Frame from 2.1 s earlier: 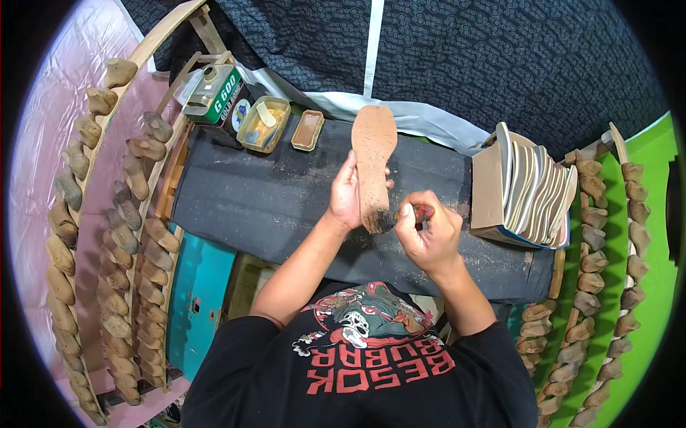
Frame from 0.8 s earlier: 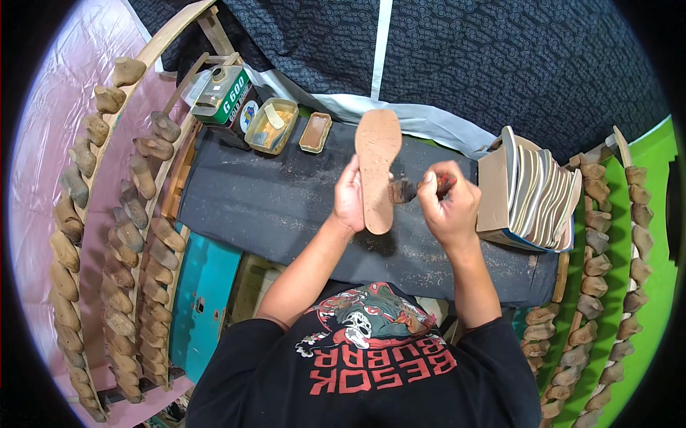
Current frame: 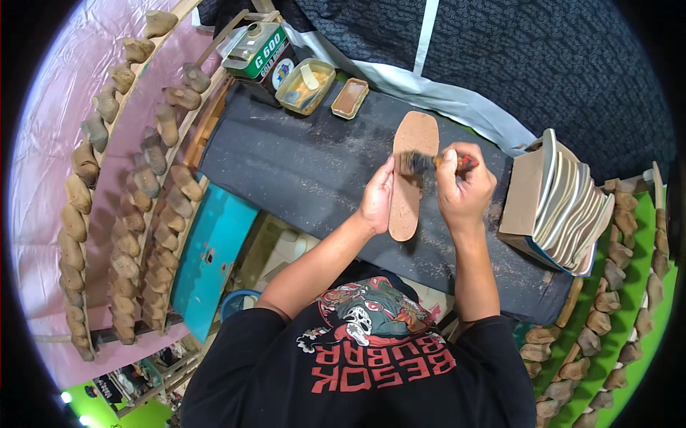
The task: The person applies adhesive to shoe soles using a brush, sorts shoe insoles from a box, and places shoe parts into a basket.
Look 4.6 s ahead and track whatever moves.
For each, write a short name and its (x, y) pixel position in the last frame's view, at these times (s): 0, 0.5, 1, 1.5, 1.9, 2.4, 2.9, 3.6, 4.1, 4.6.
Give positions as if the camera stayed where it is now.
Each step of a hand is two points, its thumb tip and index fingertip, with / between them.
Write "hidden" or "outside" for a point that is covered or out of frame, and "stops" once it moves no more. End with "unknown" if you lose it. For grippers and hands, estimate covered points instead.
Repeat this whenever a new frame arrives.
tan shoe sole with white back: (411, 177) (384, 170) (296, 195) (237, 216) (221, 221) (259, 218) (308, 244) (266, 301) (222, 298) (227, 337)
red-handled glue brush: (434, 163) (415, 192) (363, 141) (352, 104) stops
left hand: (389, 158)/(418, 155) (361, 158)/(391, 157) (275, 187)/(298, 182) (219, 215)/(230, 204) (204, 223)/(213, 211) (239, 218)/(256, 206) (279, 244)/(304, 234) (246, 306)/(268, 297) (217, 321)/(231, 306) (216, 337)/(218, 328)
right hand: (445, 151)/(448, 154) (422, 177)/(427, 181) (373, 140)/(374, 138) (354, 104)/(354, 92) (351, 123)/(348, 105) (326, 178)/(327, 162) (335, 183)/(306, 196) (251, 243)/(237, 265) (214, 315)/(211, 294) (238, 344)/(212, 333)

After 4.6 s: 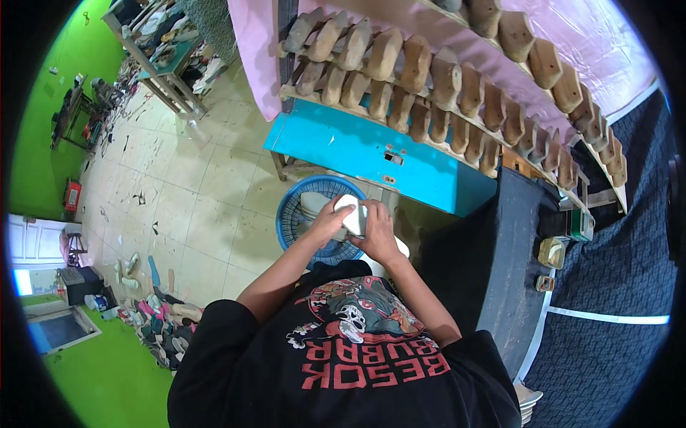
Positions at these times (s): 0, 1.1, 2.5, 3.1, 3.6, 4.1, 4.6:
tan shoe sole with white back: (349, 215) (316, 236) (320, 234) (325, 228) (325, 228) hidden hidden
left hand: (354, 205)/(352, 198) (301, 235)/(299, 228) (310, 250)/(297, 231) (313, 251)/(317, 244) (407, 269)/(415, 269) (496, 296)/(505, 287) (524, 290)/(537, 267)
right hand: (353, 237)/(364, 202) (338, 244)/(337, 230) (330, 258)/(333, 237) (369, 263)/(371, 248) (423, 310)/(427, 301) (487, 325)/(489, 320) (481, 337)/(482, 333)

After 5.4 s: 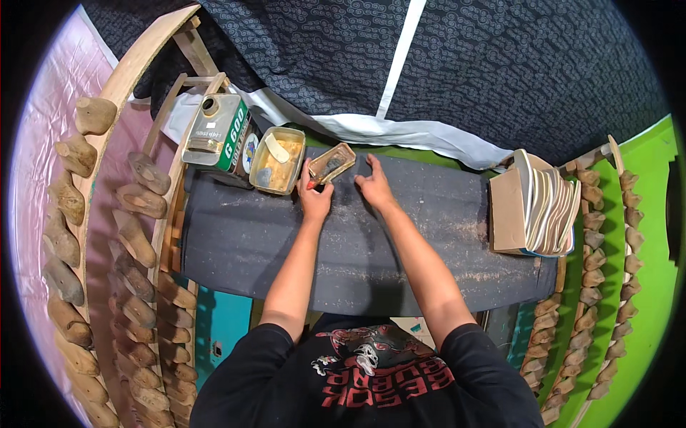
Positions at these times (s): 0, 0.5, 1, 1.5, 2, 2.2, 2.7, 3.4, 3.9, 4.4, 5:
stack of shoe soles: hidden hidden hidden hidden hidden hidden (525, 188) (525, 188) (528, 189) (530, 186) (538, 175)
left hand: (329, 184)/(309, 159) (326, 179)/(307, 159) (325, 180)/(309, 162) (332, 180)/(308, 163) (368, 216)/(343, 191) (432, 233)/(437, 225) (501, 221)/(507, 195) (513, 204)/(513, 181) (524, 201)/(512, 175) (521, 196)/(514, 170) (522, 180)/(509, 151)
right hand: (355, 177)/(368, 158) (349, 183)/(360, 165) (351, 190)/(361, 170) (361, 197)/(369, 175) (451, 250)/(452, 241) (492, 242)/(491, 236) (517, 216)/(520, 212) (517, 209)/(527, 208) (528, 220)/(542, 208) (528, 213)/(539, 203) (534, 211)/(549, 188)

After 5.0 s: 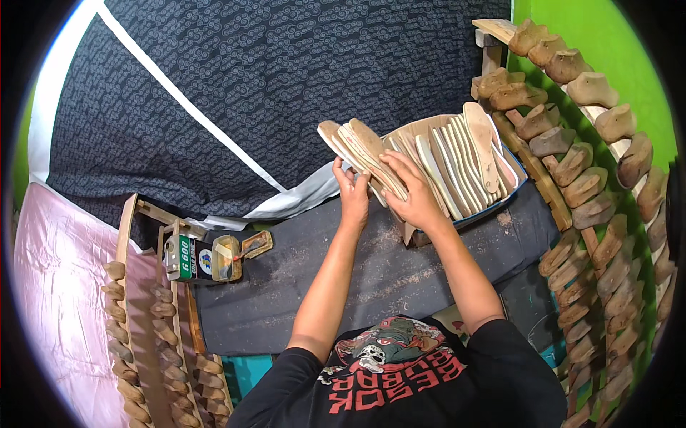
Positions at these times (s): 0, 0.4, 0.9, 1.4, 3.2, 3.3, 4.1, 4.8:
red-handled glue brush: (251, 248) (251, 248) (251, 248) (251, 248) (251, 248) (251, 248) (245, 244) (261, 227)
stack of shoe soles: (362, 158) (344, 161) (351, 213) (382, 228) stops
tan shoe sole with pale rim: hidden hidden hidden hidden (314, 283) (310, 282) (263, 315) (274, 302)
left hand: (365, 172)/(344, 156) (324, 176)/(342, 157) (348, 209)/(335, 193) (394, 240)/(376, 218) (291, 272)/(318, 268) (285, 274)/(313, 269) (245, 308)/(267, 297) (256, 295)/(277, 283)
right hand: (388, 193)/(384, 158) (356, 212)/(348, 180) (365, 228)/(364, 206) (397, 234)/(393, 229) (310, 224)/(309, 234) (302, 228)/(304, 232) (248, 241)/(247, 236) (267, 215)/(271, 213)

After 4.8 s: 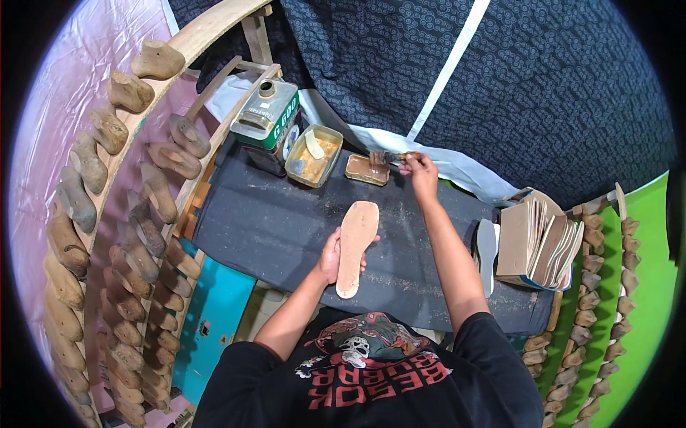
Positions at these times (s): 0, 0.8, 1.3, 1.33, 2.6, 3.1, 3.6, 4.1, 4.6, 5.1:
red-handled glue brush: (390, 159) (434, 193) (443, 206) (443, 210) (442, 236) (438, 243) (437, 242) (435, 234) (416, 173) (380, 163)
tan shoe sole with pale rim: (355, 246) (386, 240) (398, 243) (399, 243) (404, 239) (400, 240) (400, 241) (401, 247) (379, 247) (344, 244)
left hand: (339, 226)/(370, 228) (374, 220)/(399, 230) (386, 221)/(411, 235) (387, 221)/(412, 235) (391, 216)/(418, 230) (387, 217)/(415, 229) (387, 219)/(413, 232) (389, 225)/(415, 239) (363, 225)/(393, 238) (321, 225)/(356, 232)
right hand: (406, 155)/(404, 154) (463, 182)/(456, 187) (452, 205)/(456, 199) (450, 211)/(454, 202) (449, 238)/(451, 228) (442, 246)/(445, 237) (443, 243)/(446, 235) (440, 237)/(442, 227) (424, 161)/(424, 160) (380, 154)/(387, 154)

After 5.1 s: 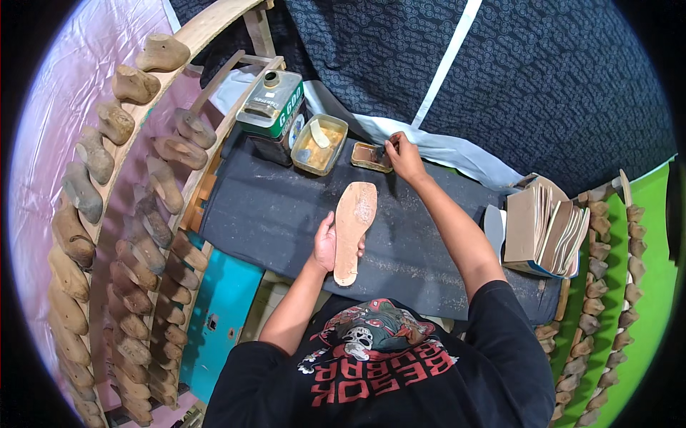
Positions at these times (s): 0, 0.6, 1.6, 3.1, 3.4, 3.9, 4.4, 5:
red-handled glue brush: (386, 150) (395, 145) (418, 219) (436, 203) (454, 204) (462, 203) (456, 203) (441, 191)
tan shoe sole with pale rim: (352, 230) (366, 226) (397, 236) (407, 235) (413, 236) (419, 233) stops
left hand: (329, 211)/(363, 218) (346, 211)/(377, 216) (385, 217)/(410, 223) (394, 216)/(420, 225) (400, 217)/(425, 225) (404, 214)/(429, 220) (407, 211)/(431, 221) (398, 215)/(425, 222)
right hand: (386, 141)/(393, 142) (405, 140)/(406, 137) (426, 224)/(427, 212) (440, 210)/(444, 197) (454, 209)/(459, 197) (465, 207)/(470, 194) (460, 203)/(464, 192) (447, 190)/(450, 177)

